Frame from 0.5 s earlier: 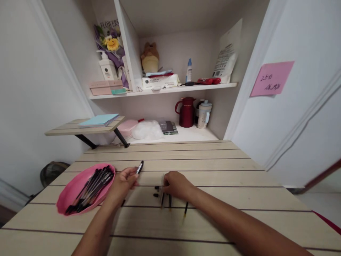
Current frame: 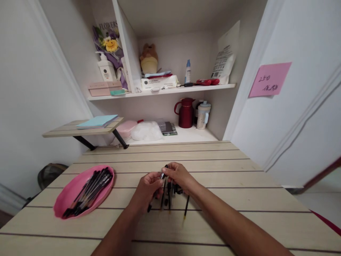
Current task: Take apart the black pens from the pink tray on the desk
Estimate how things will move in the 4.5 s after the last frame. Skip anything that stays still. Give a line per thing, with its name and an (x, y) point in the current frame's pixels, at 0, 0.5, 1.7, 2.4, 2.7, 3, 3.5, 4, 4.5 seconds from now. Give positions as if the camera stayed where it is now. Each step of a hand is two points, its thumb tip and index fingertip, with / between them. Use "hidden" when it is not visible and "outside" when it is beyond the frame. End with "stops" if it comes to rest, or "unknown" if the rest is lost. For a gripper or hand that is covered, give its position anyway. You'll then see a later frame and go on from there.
black pen with clear barrel: (158, 188) (154, 194) (158, 194) (156, 191) (158, 193) (157, 193) (158, 191) (156, 192) (151, 188)
clear and black pen cap: (164, 172) (182, 156) hidden hidden hidden hidden hidden hidden hidden
black rubber pen grip: hidden (160, 179) (164, 181) (160, 179) (164, 179) (163, 178) (164, 176) (163, 177) (157, 172)
left hand: (165, 182)/(163, 176) (159, 185)/(161, 190) (163, 183)/(163, 191) (159, 182)/(161, 190) (162, 185)/(162, 192) (159, 182)/(164, 189) (160, 183)/(163, 191) (158, 184)/(161, 191) (153, 181)/(157, 186)
right hand: (163, 168)/(166, 172) (181, 153)/(180, 153) (164, 172)/(166, 169) (162, 172)/(163, 176) (166, 169)/(167, 173) (166, 169)/(167, 173) (167, 168)/(165, 171) (174, 160)/(174, 162) (170, 184)/(166, 185)

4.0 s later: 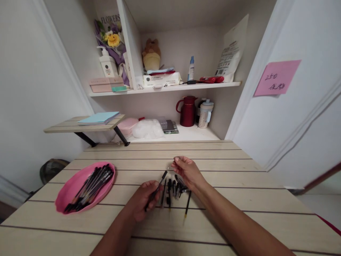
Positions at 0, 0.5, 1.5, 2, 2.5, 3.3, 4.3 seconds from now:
black pen with clear barrel: (157, 190) (152, 186) (156, 189) (153, 181) (148, 178) (147, 178) (144, 178)
black rubber pen grip: (164, 175) (158, 170) (182, 156) hidden hidden hidden hidden
left hand: (159, 182)/(162, 190) (155, 179)/(158, 184) (156, 184)/(158, 194) (155, 179)/(156, 179) (151, 177)/(147, 177) stops
right hand: (176, 159)/(176, 161) (171, 183)/(167, 183) (178, 159)/(180, 158) (163, 187)/(166, 192) (157, 196)/(159, 198) (156, 189)/(153, 199) (154, 195)/(155, 201)

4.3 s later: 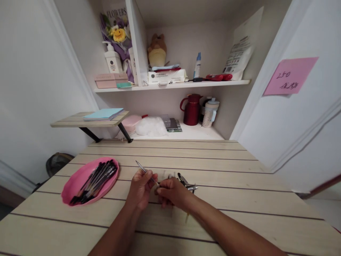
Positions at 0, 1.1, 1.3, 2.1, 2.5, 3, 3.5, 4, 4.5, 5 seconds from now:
black pen with clear barrel: (148, 174) (149, 176) (149, 175) (147, 171) (165, 180) (161, 180) (155, 180) (151, 181) stops
black ink refill: hidden hidden hidden hidden (166, 171) (189, 153) (169, 192) (172, 205) stops
left hand: (153, 172)/(149, 174) (155, 172)/(149, 175) (153, 172)/(148, 174) (153, 172)/(151, 174) (166, 184)/(168, 183) (161, 185)/(162, 185) (157, 183)/(157, 185) (151, 179)/(152, 186) (110, 169)/(110, 167) (107, 175)/(102, 178)
right hand: (157, 191)/(158, 197) (163, 189)/(165, 191) (158, 188)/(160, 197) (168, 195)/(167, 193) (168, 169)/(166, 169) (199, 144)/(197, 148) (166, 179)/(167, 174) (174, 172)/(171, 172) (177, 167)/(175, 170) (174, 172)/(172, 175)

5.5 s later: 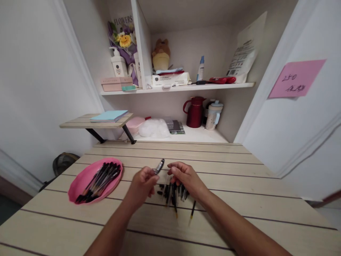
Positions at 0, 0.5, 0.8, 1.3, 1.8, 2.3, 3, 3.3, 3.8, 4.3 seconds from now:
black pen with clear barrel: (155, 175) (159, 199) (155, 192) (162, 196) (163, 196) (163, 197) (160, 195) (161, 198) (142, 192) (129, 182)
clear and black pen cap: (160, 166) (194, 154) (178, 175) hidden hidden hidden hidden hidden hidden hidden
black rubber pen grip: hidden (167, 184) (161, 176) (168, 184) (169, 181) (170, 181) (167, 179) (169, 182) (155, 180) (136, 168)
left hand: (159, 177)/(154, 178) (165, 187)/(167, 193) (160, 183)/(163, 181) (169, 190)/(166, 190) (170, 189)/(165, 192) (167, 185)/(170, 192) (165, 184)/(167, 189) (165, 185)/(169, 191) (154, 187)/(152, 192) (135, 179)/(135, 178)
right hand: (172, 169)/(169, 168) (193, 150)/(192, 154) (174, 181)/(176, 179) (167, 175)/(172, 181) (169, 172)/(172, 178) (170, 173)/(172, 177) (171, 175)/(169, 175) (170, 174)/(170, 177) (191, 154)/(191, 153) (176, 176)/(176, 179)

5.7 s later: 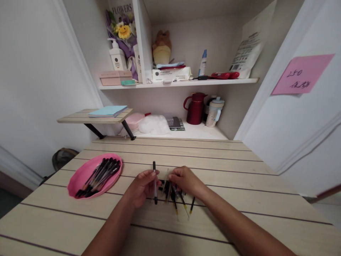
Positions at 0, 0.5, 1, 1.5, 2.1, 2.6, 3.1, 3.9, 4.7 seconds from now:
black pen with clear barrel: (155, 183) (155, 175) (151, 176) (158, 175) (155, 171) (163, 166) (164, 165) (166, 166) (156, 172)
black rubber pen grip: (154, 166) (149, 164) (136, 163) hidden hidden hidden hidden hidden hidden
left hand: (156, 174)/(158, 173) (153, 171)/(154, 166) (141, 165)/(140, 166) (155, 172)/(159, 172) (143, 163)/(147, 166) (133, 167)/(137, 164) (130, 161)/(133, 161) (159, 189)/(161, 185) (160, 169)/(159, 176)
right hand: (170, 177)/(172, 185) (163, 193)/(165, 199) (168, 196)/(171, 202) (166, 189)/(169, 195) (163, 184)/(167, 188) (168, 177)/(172, 186) (170, 177)/(174, 185) (172, 177)/(175, 183) (166, 187)/(169, 187)

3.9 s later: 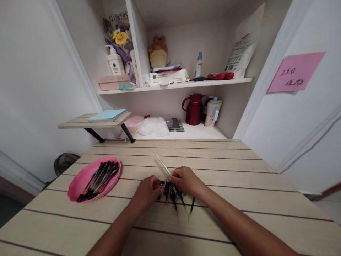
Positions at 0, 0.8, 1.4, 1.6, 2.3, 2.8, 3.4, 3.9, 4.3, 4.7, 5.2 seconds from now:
black pen with clear barrel: (165, 167) (155, 173) (153, 173) (153, 173) (151, 173) (145, 170) (154, 184) (156, 190) (156, 190) (156, 190) hidden
black pen with clear barrel: hidden hidden hidden hidden hidden hidden hidden hidden hidden (101, 168) (166, 181)
left hand: (159, 190)/(161, 187) (159, 170)/(159, 177) (158, 171)/(156, 178) (157, 173)/(155, 177) (155, 172)/(153, 177) (146, 168)/(143, 173) (157, 185)/(153, 188) (153, 181)/(152, 186) unknown
right hand: (171, 178)/(175, 184) (165, 188)/(169, 188) (167, 190)/(167, 189) (161, 192)/(161, 199) (159, 191)/(162, 197) (161, 202)/(163, 202) (168, 189)/(169, 190) (174, 175)/(176, 180) (175, 175)/(177, 179) (175, 172)/(177, 177) (178, 158)/(177, 163)

